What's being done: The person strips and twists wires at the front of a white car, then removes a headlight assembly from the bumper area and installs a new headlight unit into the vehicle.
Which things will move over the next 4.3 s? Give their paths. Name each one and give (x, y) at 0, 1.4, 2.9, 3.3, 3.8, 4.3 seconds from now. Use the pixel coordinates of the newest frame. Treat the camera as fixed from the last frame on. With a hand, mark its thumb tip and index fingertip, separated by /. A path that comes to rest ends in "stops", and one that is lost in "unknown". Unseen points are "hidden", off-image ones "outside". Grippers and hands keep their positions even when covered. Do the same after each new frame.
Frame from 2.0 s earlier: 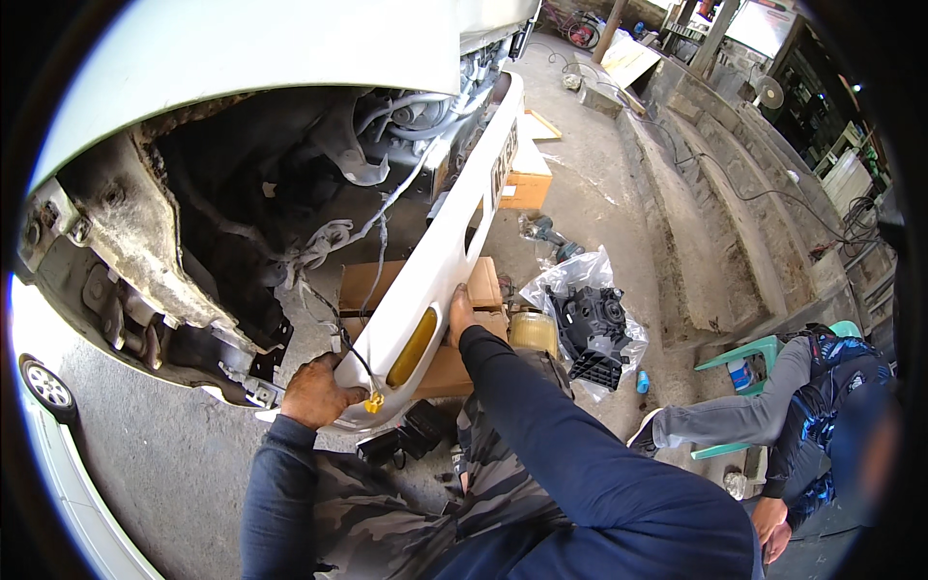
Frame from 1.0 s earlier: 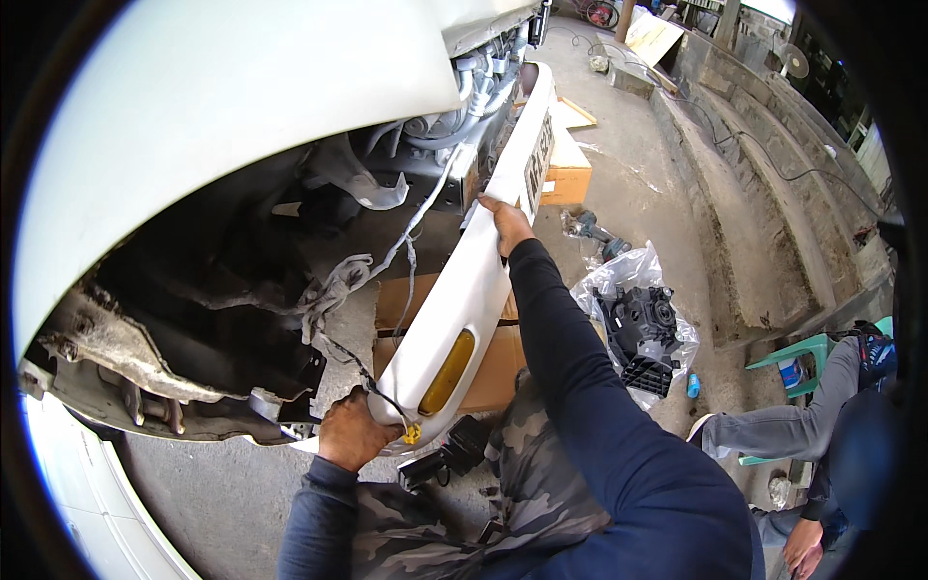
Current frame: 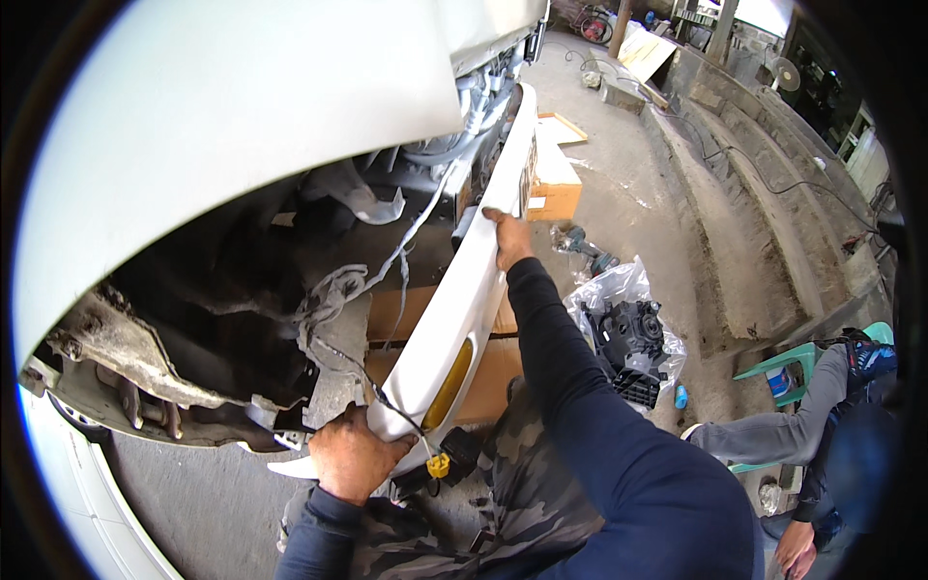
white front bumper: (473, 275) (486, 275) (478, 298) (488, 289) (486, 305) (486, 305)
left hand: (409, 441)/(364, 415) (426, 447)/(382, 418) (399, 460)/(375, 431) (368, 444)/(349, 412) (345, 450)/(326, 429) (324, 450)/(309, 433)
right hand: (484, 211)/(484, 210) (504, 210)/(500, 210) (489, 239)/(486, 242) (513, 238)/(521, 250) (493, 425)/(493, 407) (470, 429)/(471, 408)

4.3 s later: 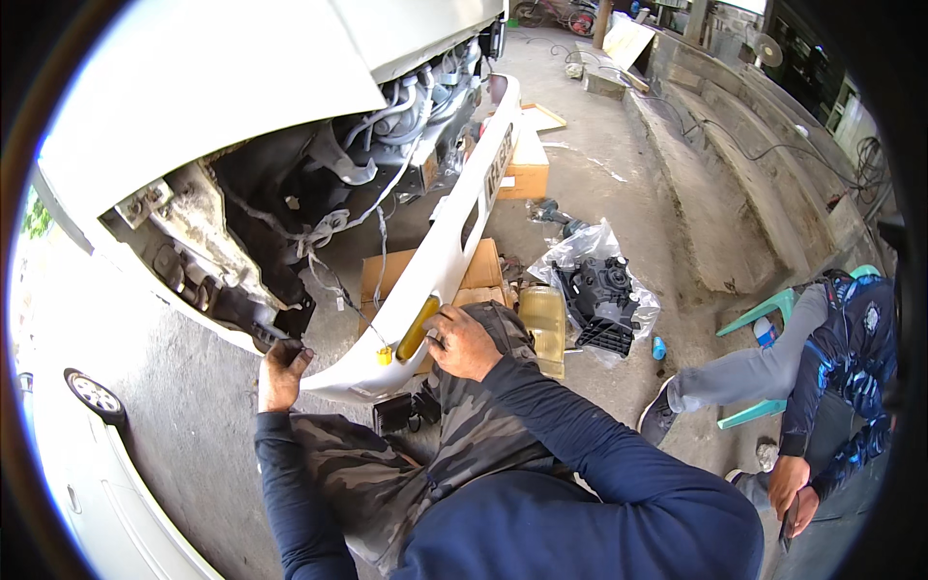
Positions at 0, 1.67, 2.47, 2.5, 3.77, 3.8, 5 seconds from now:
clear headlight with black housing: (596, 300) (601, 299) (605, 308) (605, 307) (587, 279) (588, 277) (521, 383)
left hand: (313, 362)/(303, 352) (323, 375)/(314, 367) (334, 367)/(321, 362) (335, 367)/(322, 362) (407, 370)/(395, 328) (419, 368)/(401, 319) (432, 294)/(416, 295)
right hand: (430, 340)/(430, 322) (596, 334)/(598, 341) (598, 334)/(587, 342) (601, 334)/(589, 341) (653, 347)/(639, 366) (655, 349)/(640, 369) (635, 291)/(641, 323)

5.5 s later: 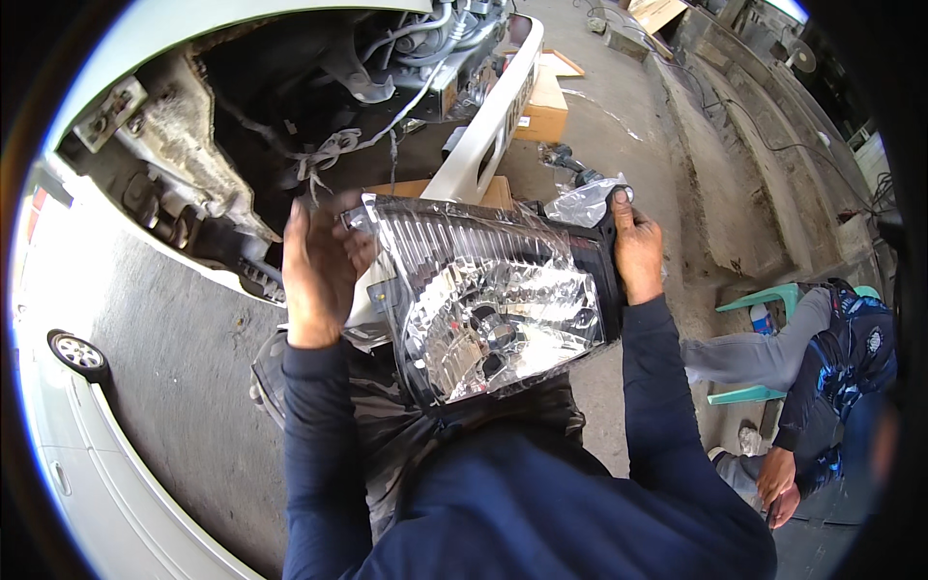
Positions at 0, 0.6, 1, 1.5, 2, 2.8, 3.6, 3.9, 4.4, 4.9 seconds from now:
clear headlight with black housing: (490, 297) (497, 278) (484, 292) (488, 293) (481, 301) (464, 334) (478, 298) (470, 291) (485, 286) (470, 306)
clear protective film: (486, 297) (493, 279) (478, 292) (468, 279) (452, 327) (422, 391) (408, 396) (431, 404) (297, 469) (282, 451)
left hand: (297, 202)/(359, 197) (341, 217)/(376, 202) (431, 192)/(418, 158) (463, 187)/(461, 178) (408, 310)/(407, 307) (368, 324)/(321, 314) (367, 442)/(353, 450) (389, 437)/(398, 445) (244, 446)/(227, 440) (276, 320)/(245, 290)
right hand: (617, 191)/(611, 214) (609, 186)/(607, 201) (588, 179)/(591, 193) (590, 178)/(592, 196) (584, 176)/(583, 190) (576, 185)/(583, 190) (582, 185)/(584, 201) (569, 173)/(572, 183) (593, 176)/(593, 191) (577, 180)/(579, 196)

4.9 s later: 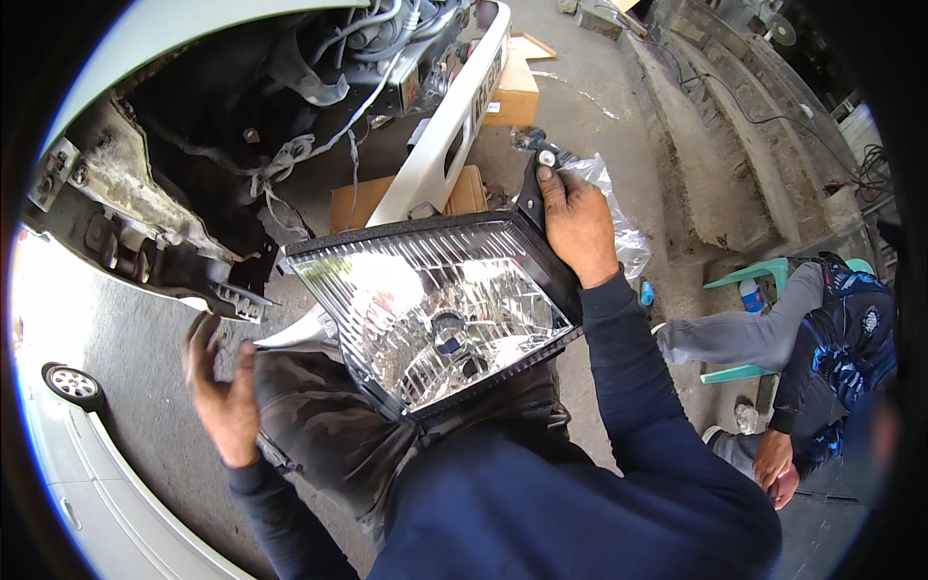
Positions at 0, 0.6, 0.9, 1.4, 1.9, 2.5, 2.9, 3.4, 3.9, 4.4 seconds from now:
clear headlight with black housing: (438, 309) (446, 314) (441, 312) (451, 312) (368, 194) (304, 145) (288, 144) (284, 145) (284, 141) (299, 149)
clear protective film: (271, 465) (257, 446) stops
left hand: (244, 342)/(212, 315) (307, 261)/(306, 251) (300, 275)/(274, 250) (403, 391)/(349, 341) (342, 303)/(259, 263) (295, 221)/(217, 222) (283, 220)/(198, 239) (273, 220)/(190, 240) (273, 214)/(192, 233) (292, 204)/(212, 209)
right hand: (543, 168)/(547, 184) (598, 224)/(608, 201) (562, 244)/(589, 253) (566, 238)/(582, 244) (501, 92)/(502, 99) (398, 48)/(402, 55) (377, 49)/(387, 52) (375, 47)/(385, 51) (396, 54)/(396, 42) (417, 73)/(397, 73)

